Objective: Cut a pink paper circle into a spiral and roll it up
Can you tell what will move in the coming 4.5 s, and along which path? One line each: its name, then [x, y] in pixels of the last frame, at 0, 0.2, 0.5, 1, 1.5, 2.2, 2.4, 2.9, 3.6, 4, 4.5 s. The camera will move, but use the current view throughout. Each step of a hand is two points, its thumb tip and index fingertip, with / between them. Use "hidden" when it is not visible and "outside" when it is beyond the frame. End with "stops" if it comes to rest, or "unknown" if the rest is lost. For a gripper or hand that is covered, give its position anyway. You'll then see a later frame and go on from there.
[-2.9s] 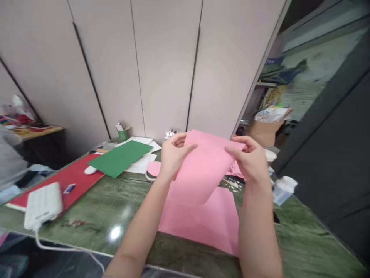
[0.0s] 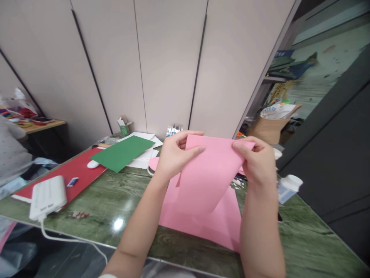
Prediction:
pink paper sheet: [209, 171] [209, 172] [209, 172] [210, 172] [209, 172] [207, 175] [207, 176] [207, 176] [202, 175] stops
left hand: [205, 149]/[203, 135] [206, 149]/[203, 136] [206, 149]/[203, 136] [206, 148]/[202, 137] [206, 150]/[202, 138] [203, 148]/[203, 137] [202, 149]/[203, 138] [202, 149]/[202, 136] [198, 147]/[197, 131] stops

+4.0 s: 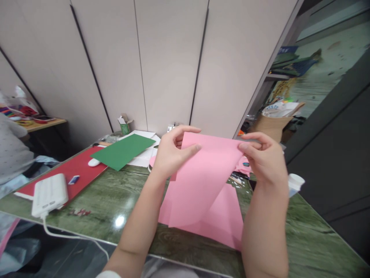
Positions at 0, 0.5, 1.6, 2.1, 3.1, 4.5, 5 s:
pink paper sheet: [203, 175] [202, 176] [203, 172] [202, 174] [198, 157] [203, 181] [204, 170]
left hand: [201, 146]/[200, 133] [200, 145]/[198, 134] [201, 146]/[198, 133] [200, 145]/[197, 133] [193, 142]/[189, 130] [196, 142]/[192, 128] [194, 140]/[190, 126]
right hand: [237, 145]/[242, 138] [239, 143]/[243, 138] [240, 143]/[247, 140] [239, 143]/[247, 139] [229, 145]/[231, 149] stops

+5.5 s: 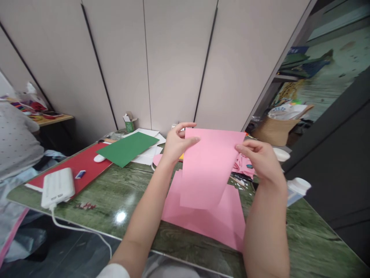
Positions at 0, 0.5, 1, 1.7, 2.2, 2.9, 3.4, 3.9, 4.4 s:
pink paper sheet: [210, 166] [210, 165] [211, 172] [212, 170] [215, 167] [211, 166] [217, 149] [219, 148] [222, 144]
left hand: [199, 138]/[195, 126] [199, 137]/[194, 125] [199, 136]/[193, 125] [197, 135]/[192, 125] [195, 133]/[189, 123] [198, 134]/[193, 124] [202, 138]/[197, 128] [202, 139]/[197, 130] [205, 140]/[201, 137]
right hand: [234, 147]/[236, 151] [234, 147]/[238, 154] [234, 147]/[239, 154] [232, 145]/[236, 153] [232, 147]/[233, 151] [232, 145]/[235, 150] [241, 142]/[243, 145] [243, 142]/[246, 147] [248, 145]/[250, 147]

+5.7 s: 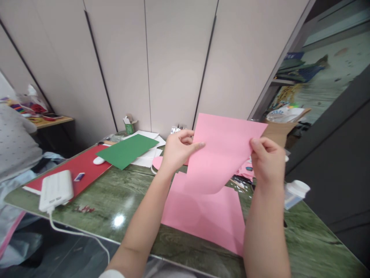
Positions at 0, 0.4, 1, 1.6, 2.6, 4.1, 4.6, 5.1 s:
pink paper sheet: [221, 150] [221, 152] [217, 151] [216, 149] [216, 146] [213, 138] [218, 152] [216, 152]
left hand: [205, 144]/[200, 139] [205, 143]/[201, 140] [200, 138]/[195, 134] [198, 136]/[193, 132] [196, 133]/[187, 125] [192, 130]/[182, 124] [202, 139]/[196, 133] [201, 138]/[195, 130]
right hand: [250, 140]/[249, 147] [250, 139]/[251, 146] [240, 147]/[242, 153] [238, 146]/[240, 149] [236, 146]/[238, 150] [235, 148]/[237, 152] [240, 144]/[239, 148] [241, 143]/[239, 148]

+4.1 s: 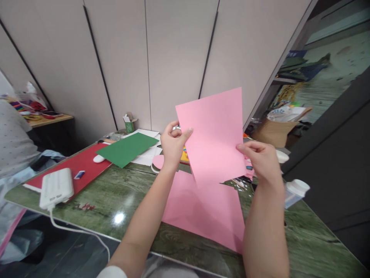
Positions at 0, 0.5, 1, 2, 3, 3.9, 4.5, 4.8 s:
pink paper sheet: [214, 137] [218, 151] [217, 151] [220, 155] [222, 144] [218, 135] [216, 130] [218, 130]
left hand: [192, 128]/[183, 122] [202, 138]/[196, 131] [201, 137]/[195, 129] [207, 150]/[211, 132] [208, 154]/[212, 130] [206, 151]/[205, 123] [204, 145]/[207, 132] [206, 150]/[209, 128]
right hand: [236, 147]/[238, 151] [241, 142]/[240, 147] [242, 141]/[240, 146] [246, 139]/[246, 143] [246, 142]/[244, 147] [242, 146]/[245, 154] [242, 145]/[242, 149] [243, 144]/[243, 149]

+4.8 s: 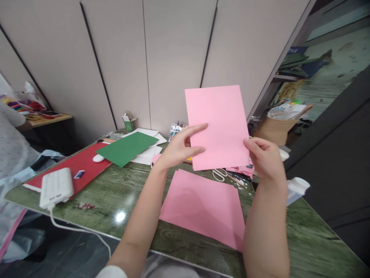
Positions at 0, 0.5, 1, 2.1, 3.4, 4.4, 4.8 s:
pink paper sheet: [217, 128] [217, 127] [214, 126] [214, 138] [214, 138] [215, 138] [210, 136]

